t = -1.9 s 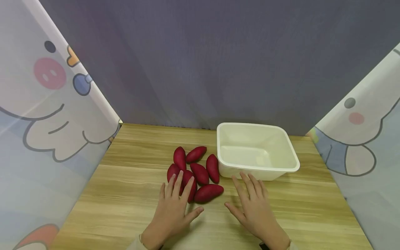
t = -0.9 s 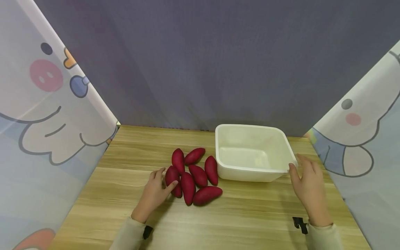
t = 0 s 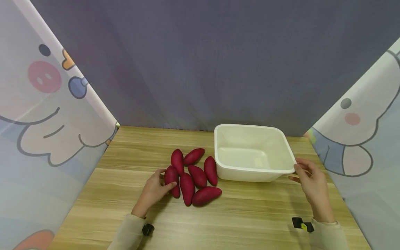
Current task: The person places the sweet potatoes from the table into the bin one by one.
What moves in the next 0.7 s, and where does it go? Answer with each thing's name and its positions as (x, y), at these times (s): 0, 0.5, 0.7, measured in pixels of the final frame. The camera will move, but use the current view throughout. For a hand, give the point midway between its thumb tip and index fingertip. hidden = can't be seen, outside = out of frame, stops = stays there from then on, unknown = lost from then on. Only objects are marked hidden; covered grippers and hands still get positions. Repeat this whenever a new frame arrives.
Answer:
red sweet potato: (172, 181) (177, 168) (185, 149)
left hand: (168, 179) (172, 163) (181, 144)

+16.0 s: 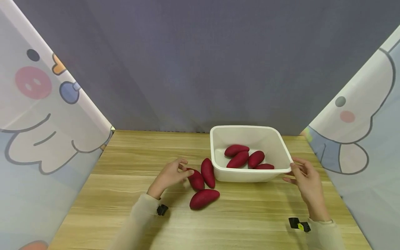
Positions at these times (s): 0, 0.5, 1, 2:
red sweet potato: (196, 179) (195, 179) (193, 179) (230, 123)
left hand: (190, 169) (194, 175) (191, 175) (230, 118)

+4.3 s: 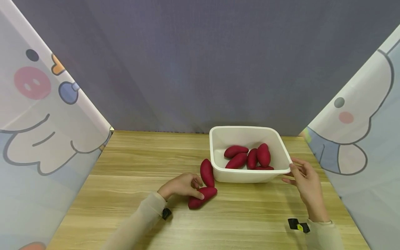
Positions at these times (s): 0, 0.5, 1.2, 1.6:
red sweet potato: (202, 197) (202, 197) (194, 163) (207, 137)
left hand: (201, 196) (201, 197) (190, 162) (204, 134)

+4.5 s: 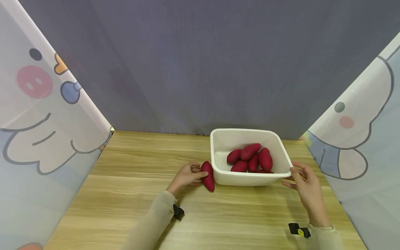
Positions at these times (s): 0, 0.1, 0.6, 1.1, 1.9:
red sweet potato: (208, 176) (208, 176) (207, 177) (199, 167) (226, 130)
left hand: (203, 172) (204, 172) (204, 173) (194, 163) (223, 122)

